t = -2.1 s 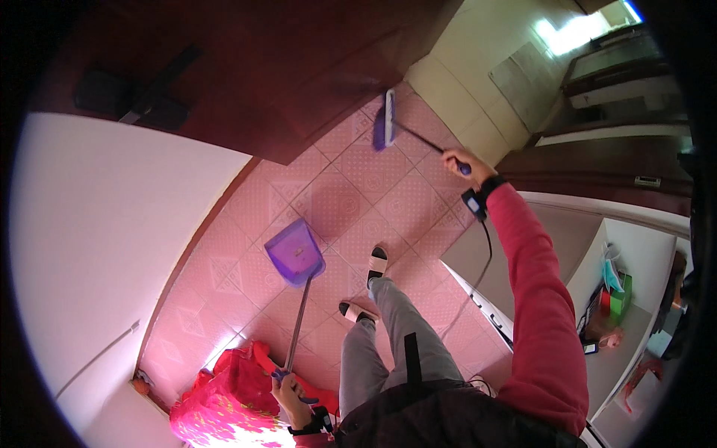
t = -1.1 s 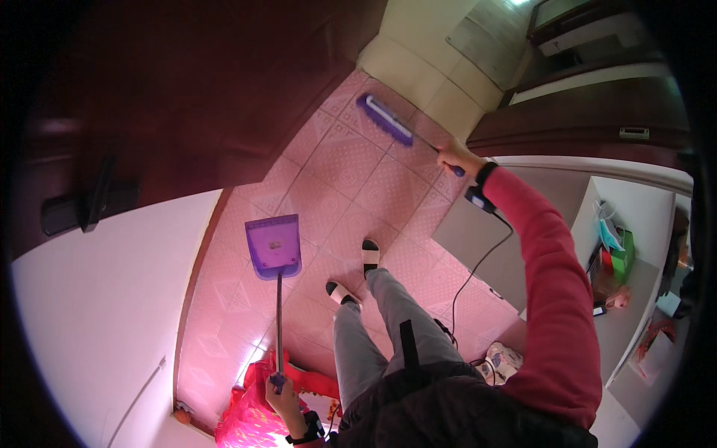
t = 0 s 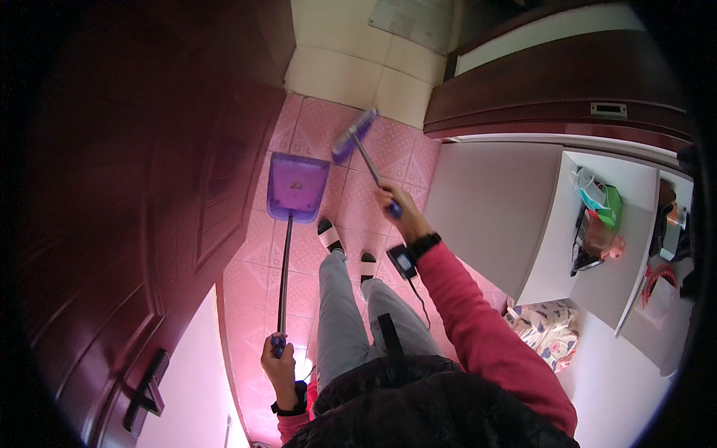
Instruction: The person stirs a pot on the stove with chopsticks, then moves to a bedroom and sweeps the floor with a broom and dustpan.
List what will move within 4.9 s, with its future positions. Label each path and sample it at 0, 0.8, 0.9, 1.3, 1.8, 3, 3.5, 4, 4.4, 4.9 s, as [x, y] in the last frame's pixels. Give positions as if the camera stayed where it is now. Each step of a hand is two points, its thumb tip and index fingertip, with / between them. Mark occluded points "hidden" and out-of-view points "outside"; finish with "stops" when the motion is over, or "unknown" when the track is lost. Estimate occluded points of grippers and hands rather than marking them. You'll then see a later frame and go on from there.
purple broom with metal handle: [356, 140] [402, 164] [379, 134] [413, 107] [421, 152] [421, 11] outside [358, 22] outside outside
purple long-handled dustpan: [296, 193] [306, 166] [310, 166] [331, 148] [340, 113] [316, 65] [316, 60] [318, 39] [309, 42] outside
left hand: [289, 346]/[285, 339] [271, 310]/[268, 301] [275, 307]/[272, 298] [280, 289]/[276, 281] [279, 259]/[277, 249] [276, 183]/[274, 172] [282, 179]/[276, 167] [306, 121]/[298, 117] [302, 133]/[295, 128] [318, 74]/[309, 72]
right hand: [386, 184]/[387, 189] [410, 209]/[415, 213] [389, 183]/[394, 186] [450, 210]/[441, 199] [416, 197]/[415, 197] [459, 65]/[455, 64] [397, 25]/[397, 26] [434, 40]/[421, 42] outside [458, 3]/[445, 3]

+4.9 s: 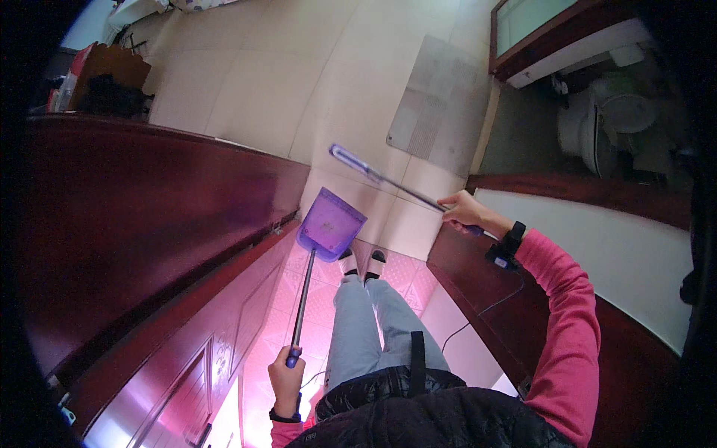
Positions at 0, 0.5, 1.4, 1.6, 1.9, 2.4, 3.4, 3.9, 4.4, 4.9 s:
purple broom with metal handle: [373, 174] [381, 97] [374, 17] outside [399, 86] [427, 2] [286, 11] outside [202, 8] outside
purple long-handled dustpan: [328, 228] [329, 224] [339, 123] [335, 106] [309, 55] [300, 49] [288, 51] [275, 67] [277, 99] [208, 83]
left hand: [299, 359]/[296, 350] [296, 369]/[294, 358] [307, 303]/[302, 287] [297, 291]/[291, 276] [278, 244]/[269, 231] [260, 192]/[257, 182] [268, 154]/[263, 147] [272, 160]/[263, 155] [294, 213]/[274, 215] [196, 107]/[198, 113]
right hand: [446, 217]/[437, 205] [414, 146]/[415, 136] [431, 35]/[435, 36] [456, 43]/[456, 45] [485, 112]/[475, 111] [477, 36]/[475, 36] outside/[364, 1] outside outside outside

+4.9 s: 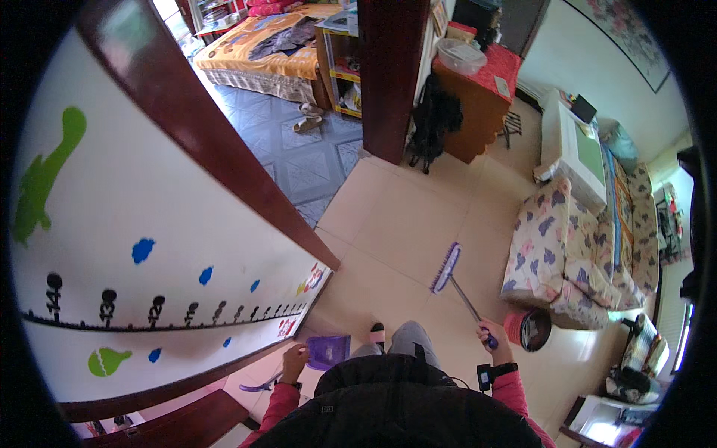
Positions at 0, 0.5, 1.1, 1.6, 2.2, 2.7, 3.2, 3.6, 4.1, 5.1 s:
purple broom with metal handle: [450, 277] [423, 177] [295, 94] [253, 70] [203, 55] [193, 51] [177, 52] [175, 47] [181, 41] [228, 28]
left hand: [307, 351]/[307, 345] [350, 220]/[354, 220] [273, 102]/[275, 100] [213, 29]/[210, 32] [176, 12]/[177, 11] [180, 5]/[180, 5] [163, 26]/[164, 25] [157, 47]/[157, 46] [154, 71]/[155, 70] [167, 56]/[169, 57]
right hand: [483, 323]/[482, 320] [460, 210]/[459, 208] [344, 93]/[340, 96] [284, 64]/[284, 69] [226, 45]/[228, 48] [213, 40]/[214, 43] [194, 39]/[195, 42] [187, 40]/[188, 42] [186, 40]/[186, 40] [223, 33]/[222, 33]

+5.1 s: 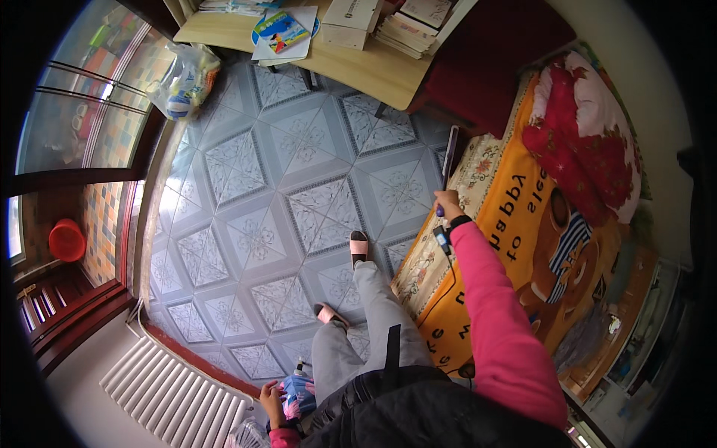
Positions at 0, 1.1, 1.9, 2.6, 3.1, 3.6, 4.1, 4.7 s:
purple broom with metal handle: [448, 166] [258, 189] [228, 159] [199, 90] [144, 172] [148, 205] [127, 181] [131, 217]
left hand: [274, 389]/[276, 382] [297, 373]/[295, 373] [279, 343]/[277, 337] [265, 312]/[264, 307] [228, 292]/[229, 287] [215, 262]/[216, 258] [278, 244]/[272, 239] [294, 224]/[294, 221]
right hand: [435, 195]/[435, 202] [300, 244]/[302, 227] [278, 203]/[277, 188] [216, 107]/[218, 106] [178, 146]/[180, 142] [177, 178]/[172, 180] [152, 172]/[151, 170] [150, 183]/[151, 186]

